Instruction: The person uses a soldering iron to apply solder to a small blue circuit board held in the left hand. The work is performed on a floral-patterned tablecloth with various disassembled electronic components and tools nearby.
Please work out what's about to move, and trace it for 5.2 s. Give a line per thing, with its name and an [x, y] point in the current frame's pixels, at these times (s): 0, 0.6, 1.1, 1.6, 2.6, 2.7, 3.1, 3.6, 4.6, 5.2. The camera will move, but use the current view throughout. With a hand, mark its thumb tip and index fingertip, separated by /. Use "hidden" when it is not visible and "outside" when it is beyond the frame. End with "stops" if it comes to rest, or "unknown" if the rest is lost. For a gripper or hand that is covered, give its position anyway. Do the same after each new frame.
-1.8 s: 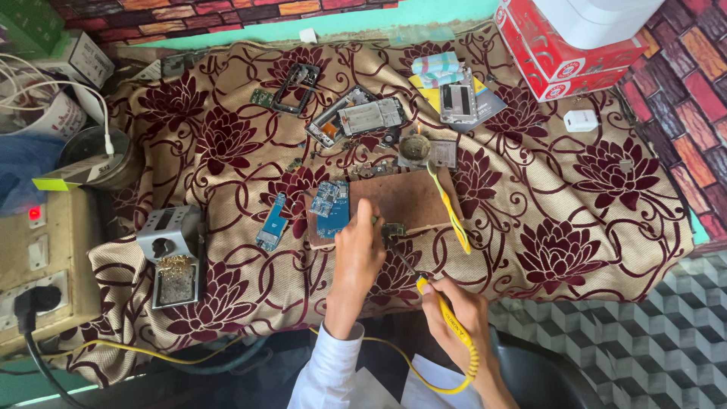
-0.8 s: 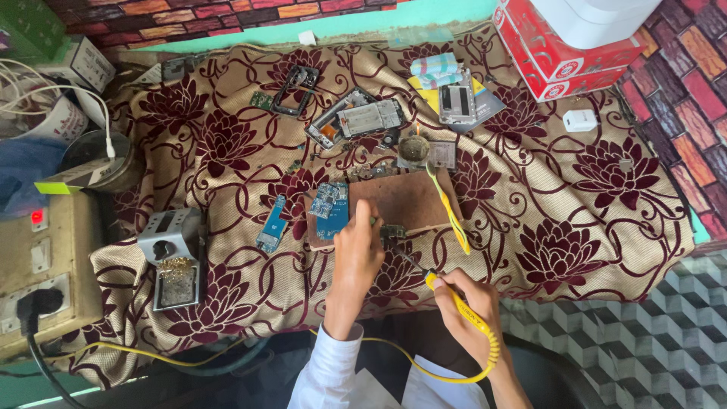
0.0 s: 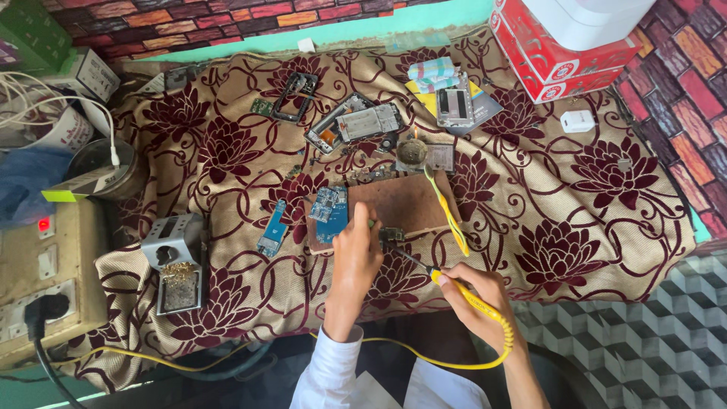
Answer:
yellow soldering iron: [453, 285] [455, 286] [454, 290] [445, 296] [418, 308] [418, 308] [425, 305] [413, 306] [438, 242] [433, 223]
right hand: [442, 281]/[442, 282] [445, 282]/[447, 284] [449, 280]/[449, 286] [437, 287]/[440, 292] [411, 298]/[419, 308] [412, 298]/[419, 308] [418, 296]/[421, 304] [408, 296]/[413, 305] [422, 238]/[437, 243] [417, 219]/[434, 224]

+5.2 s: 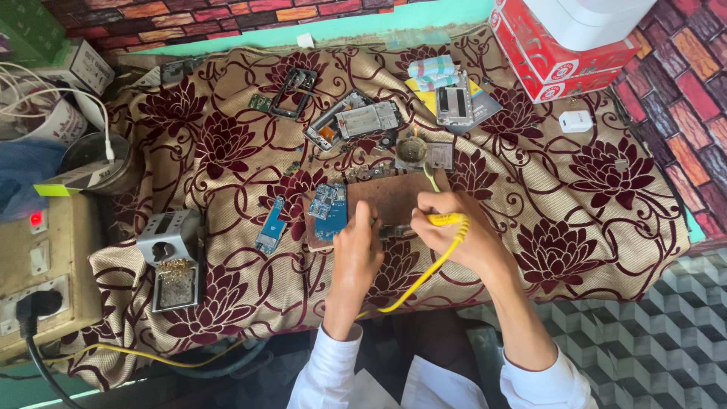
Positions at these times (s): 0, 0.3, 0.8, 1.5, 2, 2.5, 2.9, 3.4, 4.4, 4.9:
yellow soldering iron: [433, 220] [434, 225] [433, 228] [435, 228] [433, 232] [433, 233] [435, 234] [435, 239] stops
thin green-handled tool: [374, 222] [373, 223] [373, 225] [369, 250] [353, 250] [360, 254] [352, 247] [349, 245] [356, 243] [355, 232]
left hand: [374, 223]/[369, 217] [375, 223]/[369, 217] [376, 223]/[369, 219] [379, 250]/[370, 245] [358, 246]/[351, 242] [371, 252]/[362, 249] [363, 245]/[354, 243] [359, 244]/[351, 238] [363, 242]/[355, 241] [361, 231]/[356, 230]
right hand: [417, 216]/[434, 221] [418, 226]/[431, 226] [417, 230]/[429, 229] [419, 229]/[433, 229] [418, 231]/[438, 235] [418, 234]/[433, 232] [422, 234]/[438, 235] [421, 238]/[439, 243] stops

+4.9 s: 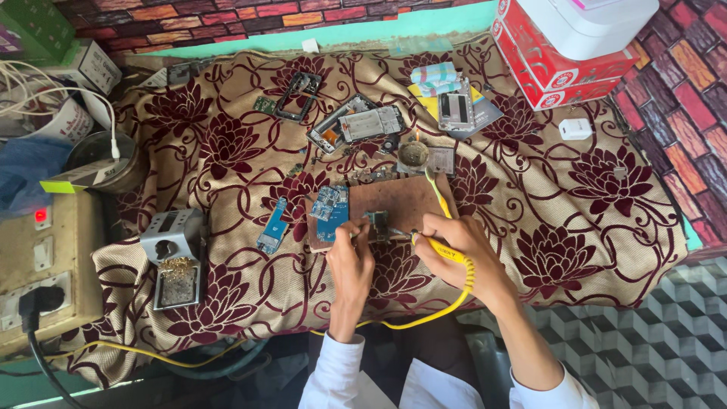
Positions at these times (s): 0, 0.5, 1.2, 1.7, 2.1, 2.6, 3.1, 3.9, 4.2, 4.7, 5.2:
yellow soldering iron: [432, 244] [434, 246] [439, 241] [441, 241] [442, 240] [441, 240] [436, 244] [439, 239] [448, 228] stops
thin green-handled tool: [354, 234] [350, 226] [364, 217] [364, 212] [362, 209] [356, 206] [363, 211] stops
left hand: [360, 233]/[355, 232] [358, 222]/[351, 221] [367, 215]/[361, 213] [367, 211]/[362, 207] [365, 208]/[362, 202] [364, 206]/[355, 200] [367, 210]/[363, 203] [362, 210]/[356, 210] [364, 211]/[357, 210] stops
right hand: [418, 238]/[434, 244] [420, 241]/[434, 247] [426, 235]/[440, 242] [428, 234]/[444, 242] [430, 237]/[446, 242] [429, 238]/[444, 243] [422, 241]/[441, 244] [425, 238]/[442, 245] [438, 220]/[449, 236] [425, 229]/[444, 238] [434, 222]/[446, 233]

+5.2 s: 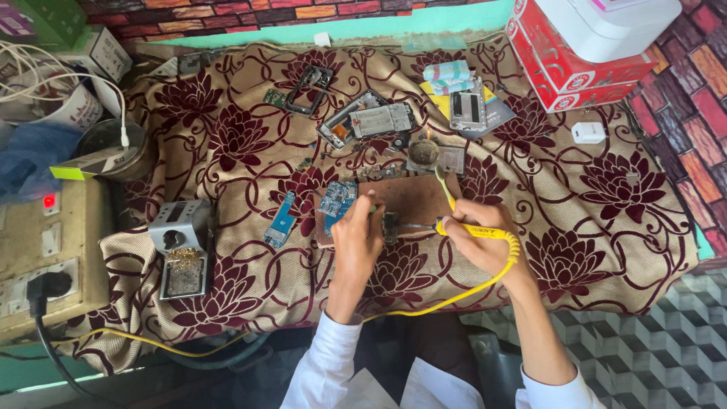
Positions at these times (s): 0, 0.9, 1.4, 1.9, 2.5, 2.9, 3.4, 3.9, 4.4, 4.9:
yellow soldering iron: [458, 228] [448, 233] [452, 241] [454, 245] [456, 246] [456, 247] [455, 246] [456, 246] [454, 249] [451, 250]
right hand: [446, 222]/[459, 233] [436, 229]/[453, 239] [441, 234]/[455, 245] [444, 237]/[454, 246] [446, 239]/[455, 249] [446, 239]/[456, 251] [445, 238]/[456, 248] [443, 241]/[455, 250] [441, 244]/[453, 251] [438, 246]/[450, 252]

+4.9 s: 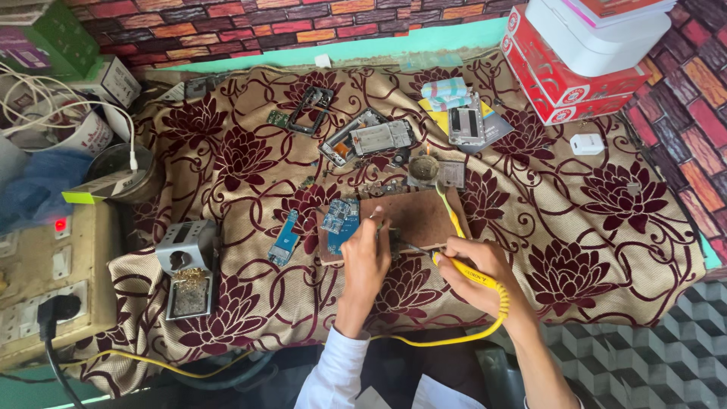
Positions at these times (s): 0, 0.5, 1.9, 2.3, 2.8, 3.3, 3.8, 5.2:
right hand: [440, 262]/[453, 267] [445, 257]/[458, 267] [454, 260]/[462, 269] [448, 256]/[458, 264] [456, 256]/[464, 267] stops

